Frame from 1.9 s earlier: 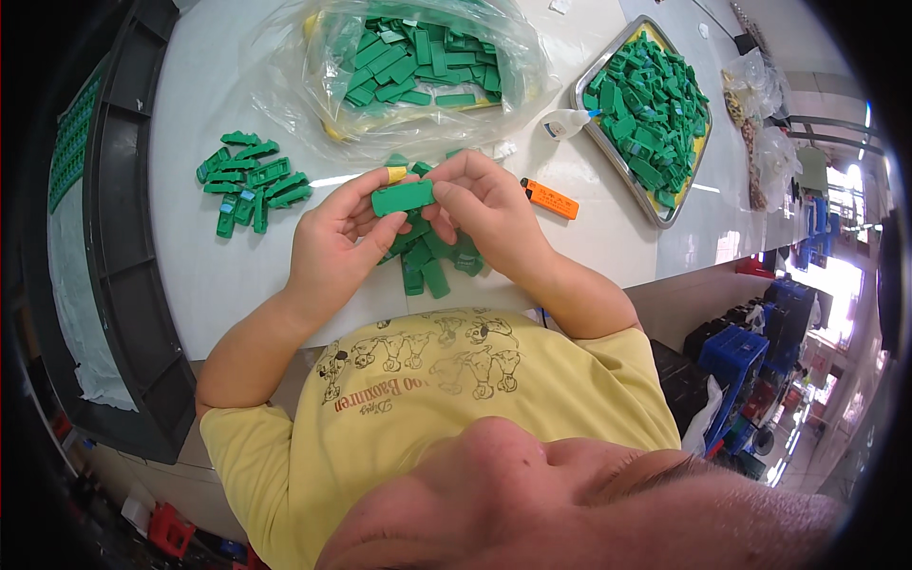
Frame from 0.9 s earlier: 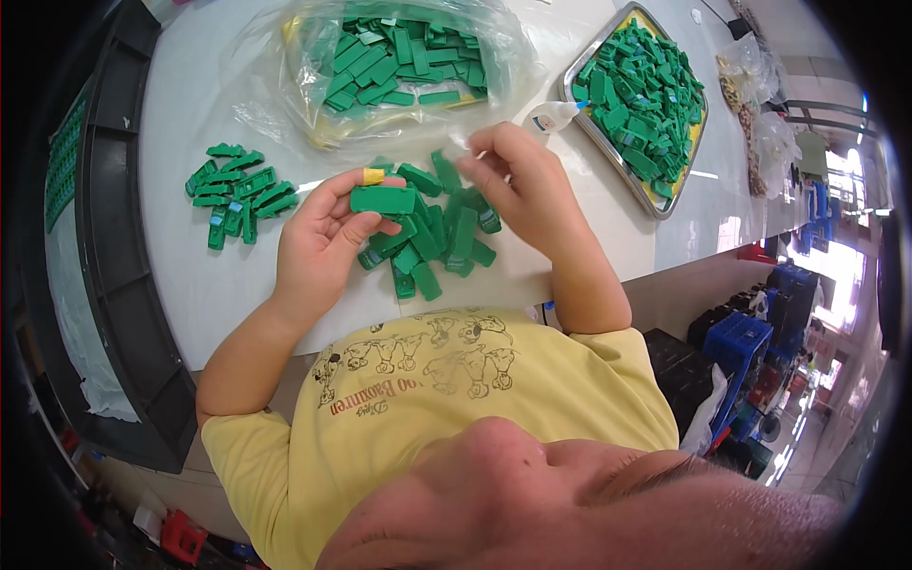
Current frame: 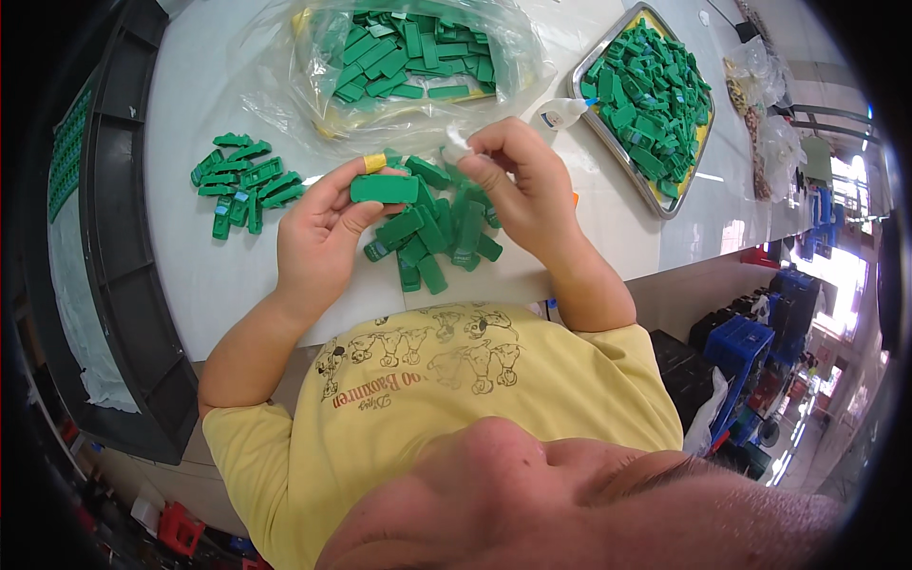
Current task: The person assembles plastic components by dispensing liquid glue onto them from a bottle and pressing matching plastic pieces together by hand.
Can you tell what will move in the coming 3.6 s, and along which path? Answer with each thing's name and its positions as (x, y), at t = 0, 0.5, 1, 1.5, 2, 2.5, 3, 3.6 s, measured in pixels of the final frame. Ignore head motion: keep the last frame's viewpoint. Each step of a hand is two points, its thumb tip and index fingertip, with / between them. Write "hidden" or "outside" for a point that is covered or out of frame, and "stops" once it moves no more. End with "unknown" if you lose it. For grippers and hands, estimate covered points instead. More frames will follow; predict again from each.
green plastic toy car: (383, 190) (390, 189) (405, 205) (400, 203) (402, 233) stops
green plastic toy car body: (232, 140) (232, 140) (232, 140) (232, 140) (232, 140) (232, 140) (217, 141) (245, 123)
glue bottle with blue tip: (561, 113) (561, 113) (561, 113) (561, 113) (561, 113) (564, 111) (571, 109) (502, 152)
crumpled white tissue: (456, 145) (477, 157) (494, 167) (494, 167) (494, 167) (494, 167) (494, 167) hidden
left hand: (374, 202)/(374, 156) (382, 196)/(382, 151) (403, 212)/(406, 160) (384, 198)/(395, 163) (293, 166)/(294, 134) (260, 154)/(256, 123) (234, 160)/(227, 128) (248, 138)/(235, 124)
right hand: (467, 165)/(471, 156) (473, 155)/(476, 149) (437, 201)/(441, 183) (431, 207)/(432, 191) (537, 114)/(541, 107) (555, 130)/(582, 111) (561, 108)/(581, 95) (468, 168)/(492, 133)

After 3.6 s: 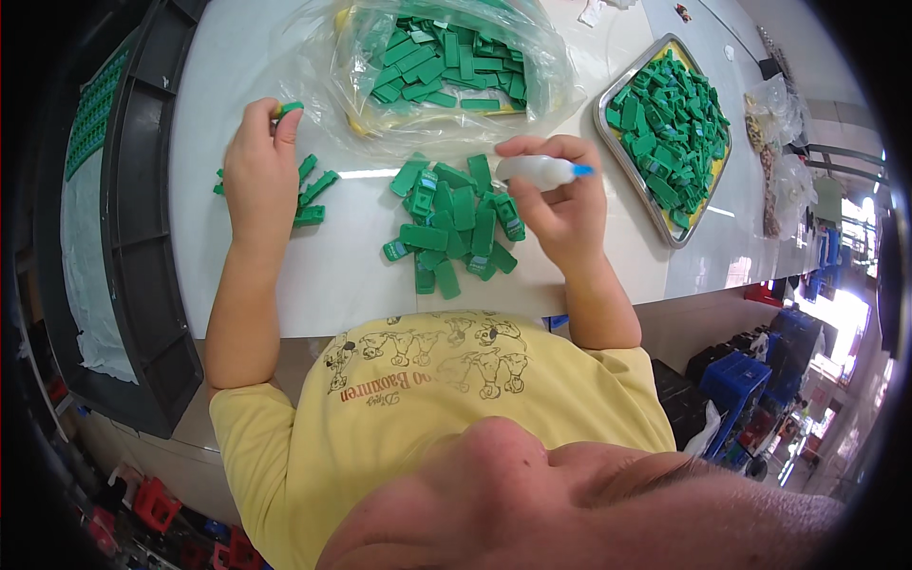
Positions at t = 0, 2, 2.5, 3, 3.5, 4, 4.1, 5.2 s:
green plastic toy car body: (288, 110) (402, 195) (410, 189) (426, 185) (438, 181) (446, 171) (447, 171) (465, 164)
glue bottle with blue tip: (539, 171) (496, 199) (500, 199) (516, 198) (519, 203) (524, 208) (523, 207) (571, 158)
left hand: (301, 124)/(290, 108) (393, 196)/(414, 162) (398, 188)/(415, 156) (409, 189)/(420, 156) (419, 188)/(425, 153) (418, 177)/(424, 145) unknown
right hand: (512, 183)/(538, 153) (474, 204)/(502, 167) (481, 208)/(506, 175) (498, 205)/(527, 171) (497, 212)/(527, 175) (503, 219)/(530, 180) (503, 219)/(530, 180) (560, 173)/(582, 135)

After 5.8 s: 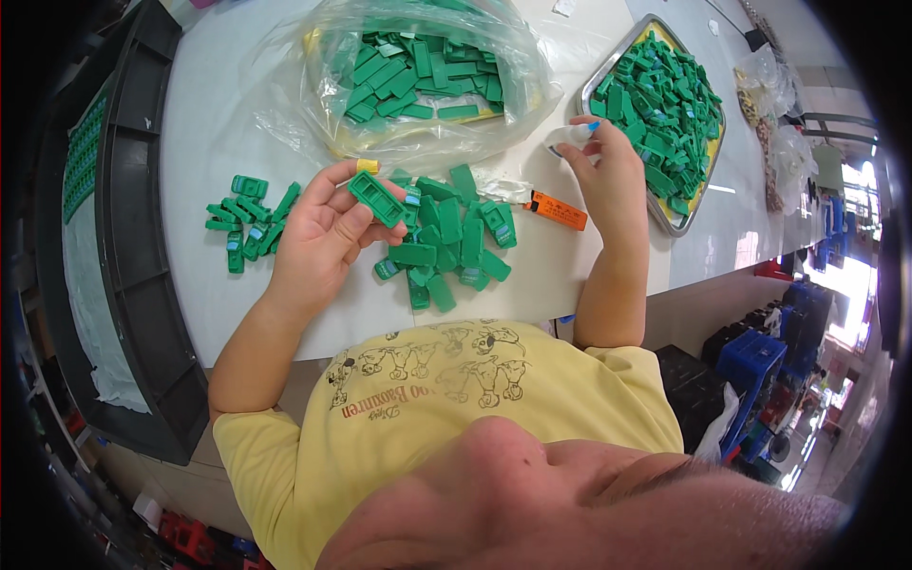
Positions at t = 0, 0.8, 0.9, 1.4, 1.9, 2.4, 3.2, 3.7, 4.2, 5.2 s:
green plastic toy car body: (376, 199) (358, 253) (356, 260) (353, 257) (368, 245) (369, 243) (376, 237) (373, 239) (375, 249) (386, 244)
flat green plastic base plate: hidden hidden hidden (415, 197) (370, 237) (368, 239) (376, 234) (373, 237) (375, 248) (386, 244)
glue bottle with blue tip: (570, 138) (547, 163) stops
left hand: (361, 205)/(370, 164) (351, 274)/(343, 227) (347, 283)/(340, 234) (346, 281)/(334, 234) (363, 265)/(351, 229) (362, 260)/(351, 229) (369, 259)/(356, 211) (357, 246)/(339, 184) (357, 252)/(348, 197) (356, 253)/(357, 193)
right hand: (565, 149)/(580, 126) (416, 97)/(431, 79) (408, 92)/(424, 75) (433, 210)/(437, 180) (397, 239)/(402, 226) (394, 239)/(401, 228) (394, 243)/(408, 221) (397, 240)/(399, 224) (400, 233)/(397, 238) (403, 246)/(408, 227)

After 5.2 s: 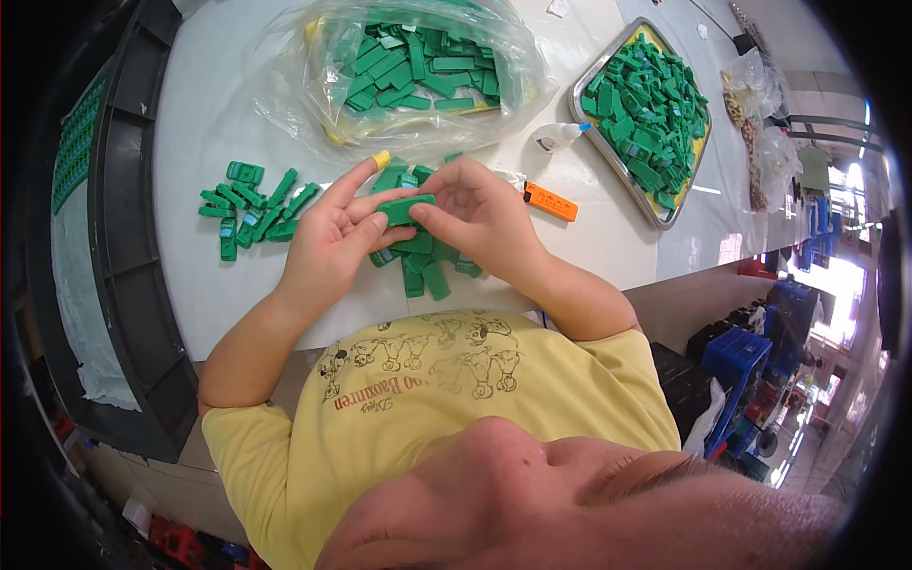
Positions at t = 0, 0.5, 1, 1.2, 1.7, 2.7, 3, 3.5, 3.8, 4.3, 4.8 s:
green plastic toy car body: (405, 211) (435, 224) (459, 204) stops
green plastic toy car body: (282, 187) (288, 177) (295, 167) (324, 147) (379, 190) (380, 182) (369, 185) (350, 197) (348, 187) (368, 181) (375, 181)
flat green plastic base plate: (405, 211) (435, 224) (460, 201) stops
glue bottle with blue tip: (557, 137) (557, 137) (557, 137) (561, 129) (567, 124) (476, 155) (476, 159) (475, 160) (479, 162) stops
left hand: (378, 215)/(378, 160) (342, 183)/(355, 152) (294, 168)/(288, 135) (327, 148)/(325, 120) (373, 172)/(397, 156) (376, 186)/(371, 152) (359, 173)/(366, 157) (351, 165)/(361, 161) (343, 159)/(372, 163) (348, 163)/(384, 154) (358, 166)/(389, 154)
right hand: (423, 211)/(428, 193) (448, 196)/(439, 187) (597, 132)/(605, 108) (561, 145)/(578, 116) (546, 131)/(566, 107) (470, 179)/(490, 139) (468, 180)/(486, 141) (467, 179)/(484, 140) (471, 179)/(486, 143) (472, 174)/(484, 141) (467, 181)/(480, 147)

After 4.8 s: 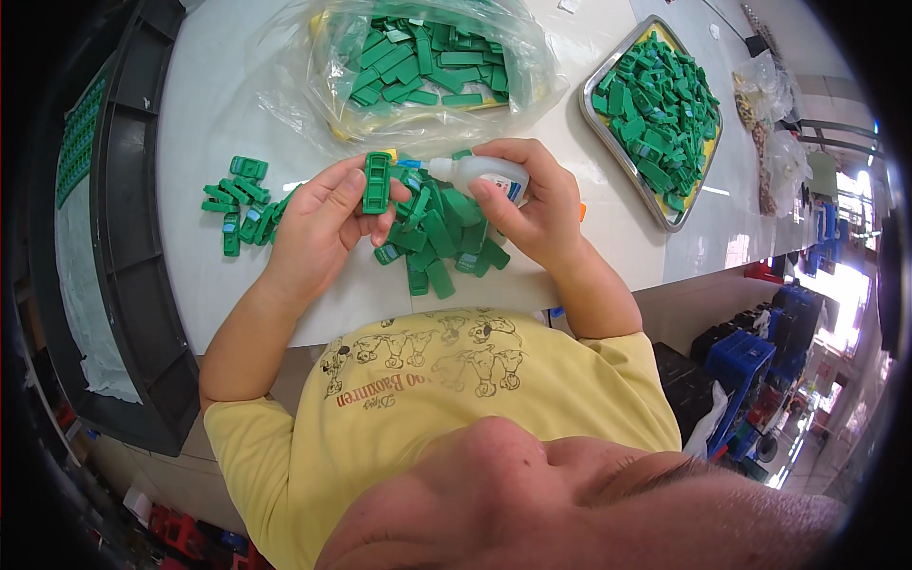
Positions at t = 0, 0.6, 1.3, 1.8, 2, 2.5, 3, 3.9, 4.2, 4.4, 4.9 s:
glue bottle with blue tip: (483, 175) (483, 174) (485, 175) (479, 174) (478, 176) (472, 195) (476, 201) (490, 201) (486, 210) (480, 210) (476, 210)
left hand: (355, 171)/(389, 157) (357, 171)/(387, 158) (357, 171)/(383, 158) (359, 174)/(384, 161) (361, 174)/(384, 159) (370, 182)/(391, 169) stops
right hand: (470, 188)/(485, 152) (472, 187)/(487, 151) (473, 186)/(488, 150) (468, 185)/(482, 147) (466, 190)/(480, 151) (459, 208)/(470, 170) (469, 205)/(474, 173) (479, 207)/(485, 175) (480, 214)/(481, 184) (482, 211)/(479, 185) (479, 211)/(474, 187)

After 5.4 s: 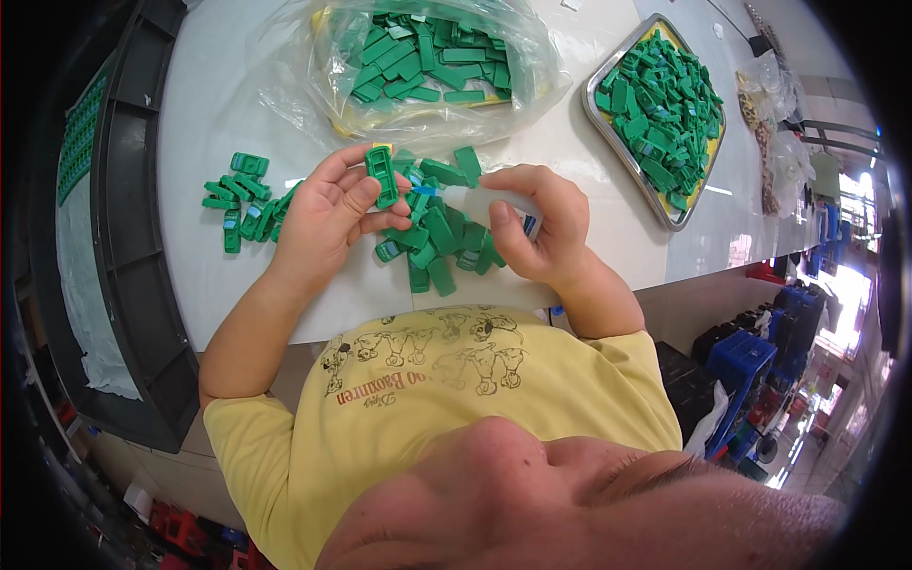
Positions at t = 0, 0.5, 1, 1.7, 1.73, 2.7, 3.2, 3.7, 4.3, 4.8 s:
green plastic toy car body: (380, 177) (383, 178) (390, 186) (397, 194) (398, 194) stops
glue bottle with blue tip: (490, 207) (490, 207) (492, 197) (491, 196) (492, 198) (481, 214) (495, 204) (494, 205) (485, 217) (479, 223)
left hand: (374, 178)/(385, 150) (378, 183)/(387, 153) (377, 188)/(399, 165) (386, 195)/(405, 170) (387, 196)/(405, 170) (390, 190)/(403, 165) (384, 189)/(400, 161) (373, 179)/(399, 168) (373, 181)/(397, 168) (380, 183)/(398, 169)
right hand: (491, 211)/(489, 184) (486, 211)/(486, 180) (483, 202)/(490, 168) (482, 200)/(490, 167) (481, 201)/(489, 168) (482, 212)/(480, 190) (490, 208)/(492, 180) (489, 209)/(489, 183) (483, 217)/(480, 191) (479, 224)/(477, 200)

